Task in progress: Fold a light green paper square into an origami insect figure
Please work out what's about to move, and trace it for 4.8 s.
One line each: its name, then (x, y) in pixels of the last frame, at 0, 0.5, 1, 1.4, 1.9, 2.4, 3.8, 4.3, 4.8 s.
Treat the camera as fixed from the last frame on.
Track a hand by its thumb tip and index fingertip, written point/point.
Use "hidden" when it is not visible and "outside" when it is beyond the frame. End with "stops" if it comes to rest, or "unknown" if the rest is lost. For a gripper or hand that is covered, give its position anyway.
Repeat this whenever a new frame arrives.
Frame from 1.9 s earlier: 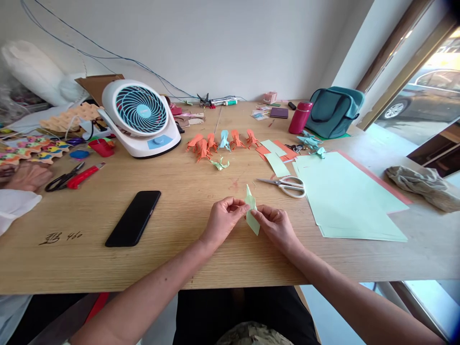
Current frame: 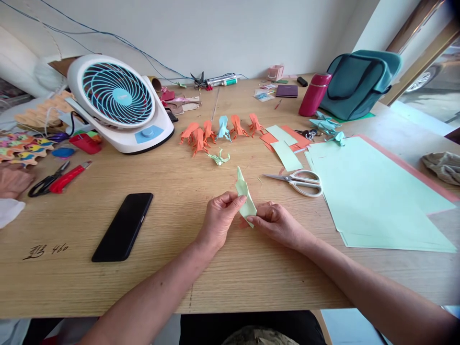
light green folded origami paper: (245, 197) (235, 196) (247, 199) (251, 204) (256, 204) (253, 205) (251, 214) (250, 210) (251, 209)
left hand: (247, 196)/(236, 211) (237, 189)/(228, 200) (251, 200)/(246, 209) (257, 205)/(247, 207) (257, 208)/(250, 209) (255, 206)/(249, 207) (261, 212)/(250, 225) (256, 207)/(248, 222) (260, 211)/(246, 213)
right hand: (246, 219)/(252, 233) (251, 211)/(252, 221) (249, 214)/(249, 214) (255, 207)/(256, 205) (260, 204)/(258, 209) (258, 208)/(259, 213) (259, 203)/(260, 199) (255, 210)/(257, 207) (255, 210)/(258, 209)

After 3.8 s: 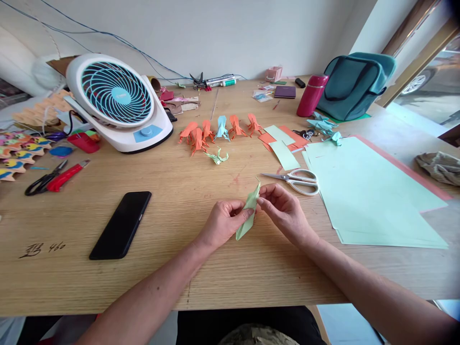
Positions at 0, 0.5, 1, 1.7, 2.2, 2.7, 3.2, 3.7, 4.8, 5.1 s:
light green folded origami paper: (248, 212) (247, 207) (249, 207) (250, 207) (251, 209) (252, 207) (250, 205) (244, 202) (246, 200) (248, 205)
left hand: (258, 210)/(247, 223) (253, 205)/(245, 220) (257, 209)/(243, 211) (254, 207)/(241, 214) (251, 205)/(240, 214) (255, 206)/(243, 213) (256, 205)/(243, 211) (252, 201)/(242, 207) (251, 199)/(241, 207) (254, 202)/(242, 210)
right hand: (256, 200)/(258, 197) (252, 207)/(255, 204) (252, 207)/(255, 207) (251, 208)/(258, 210) (251, 208)/(259, 211) (254, 202)/(258, 206) (249, 205)/(256, 209) (244, 211)/(250, 213) (242, 218)/(253, 221) (242, 214)/(252, 219)

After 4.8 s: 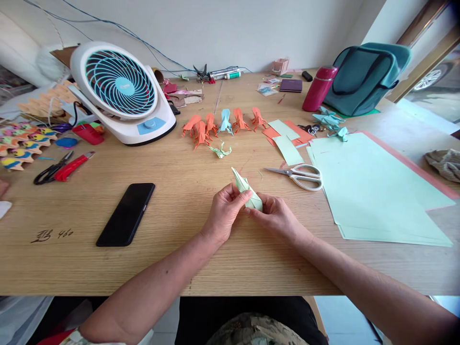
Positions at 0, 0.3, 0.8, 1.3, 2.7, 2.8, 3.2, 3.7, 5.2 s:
light green folded origami paper: (248, 193) (250, 198) (249, 198) (248, 194) (243, 200) (242, 198) (251, 212) (255, 232) (264, 226)
left hand: (254, 191)/(243, 200) (257, 195)/(245, 203) (255, 194)/(243, 203) (254, 193)/(243, 201) (249, 189)/(238, 197) (249, 190)/(237, 198) (261, 210)/(252, 213) (262, 232)/(251, 229) (259, 237)/(265, 234)
right hand: (244, 210)/(255, 213) (245, 206)/(254, 212) (244, 206)/(254, 212) (243, 213)/(253, 214) (260, 218)/(249, 221) (259, 221)/(248, 223) (267, 203)/(264, 195) (267, 213)/(273, 215) (279, 219)/(276, 222)

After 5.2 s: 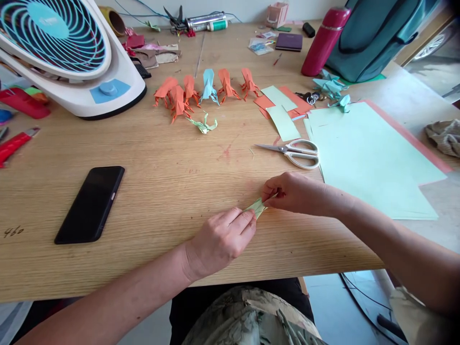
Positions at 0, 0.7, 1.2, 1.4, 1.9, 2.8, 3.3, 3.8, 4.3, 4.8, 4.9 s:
right hand: (271, 202)/(268, 205) (265, 201)/(268, 201) (264, 203)/(266, 203) (264, 203)/(265, 204) (265, 202)/(266, 207) (269, 201)/(262, 206) (269, 204)/(265, 208) (269, 205)/(266, 208) (269, 207)/(271, 217) (277, 222)/(275, 225) (278, 224)/(273, 226)

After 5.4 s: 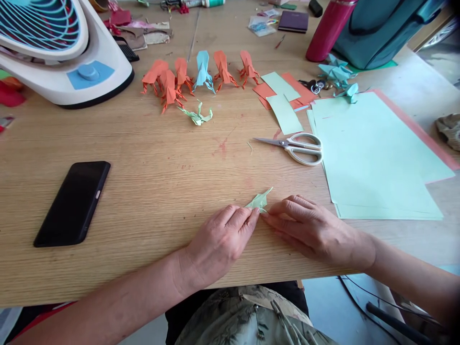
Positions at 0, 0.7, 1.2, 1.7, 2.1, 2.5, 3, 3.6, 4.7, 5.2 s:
light green folded origami paper: (258, 203) (257, 202) (257, 203) (258, 206) (258, 204) (258, 205) (259, 205) (260, 203) (254, 219) (247, 204)
left hand: (244, 226)/(259, 209) (243, 227)/(258, 210) (250, 230)/(260, 210) (252, 230)/(259, 211) (261, 245)/(257, 212) (262, 252)/(258, 212) (258, 241)/(260, 211) (260, 242)/(265, 213) (248, 210)/(257, 208) (257, 208)/(250, 200)
right hand: (281, 229)/(265, 225) (275, 228)/(261, 214) (275, 235)/(260, 219) (277, 240)/(263, 222) (280, 242)/(271, 225) (281, 243)/(272, 230) (284, 250)/(274, 228) (284, 247)/(274, 229) (266, 222)/(252, 207) (265, 213)/(253, 212)

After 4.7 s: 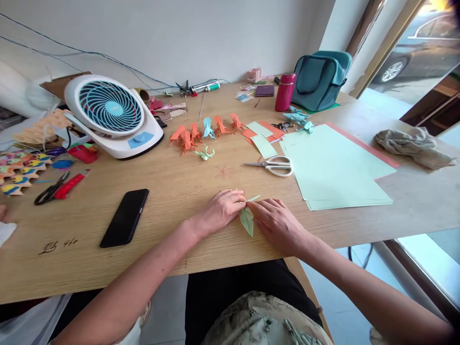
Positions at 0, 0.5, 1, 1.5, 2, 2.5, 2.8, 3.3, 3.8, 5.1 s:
light green folded origami paper: (247, 217) (241, 205) stops
left hand: (242, 210)/(249, 209) (250, 210)/(244, 204) (244, 211)/(245, 202) (242, 211)/(246, 197) (234, 206)/(234, 205) (242, 211)/(236, 208) (242, 211)/(236, 209) (239, 209)/(235, 210) (239, 209)/(238, 212) (238, 210)/(240, 211)
right hand: (256, 217)/(245, 207) (252, 208)/(245, 210) (254, 213)/(242, 211) (254, 214)/(246, 212) (254, 212)/(243, 210) (253, 210)/(244, 208) (257, 213)/(249, 213) stops

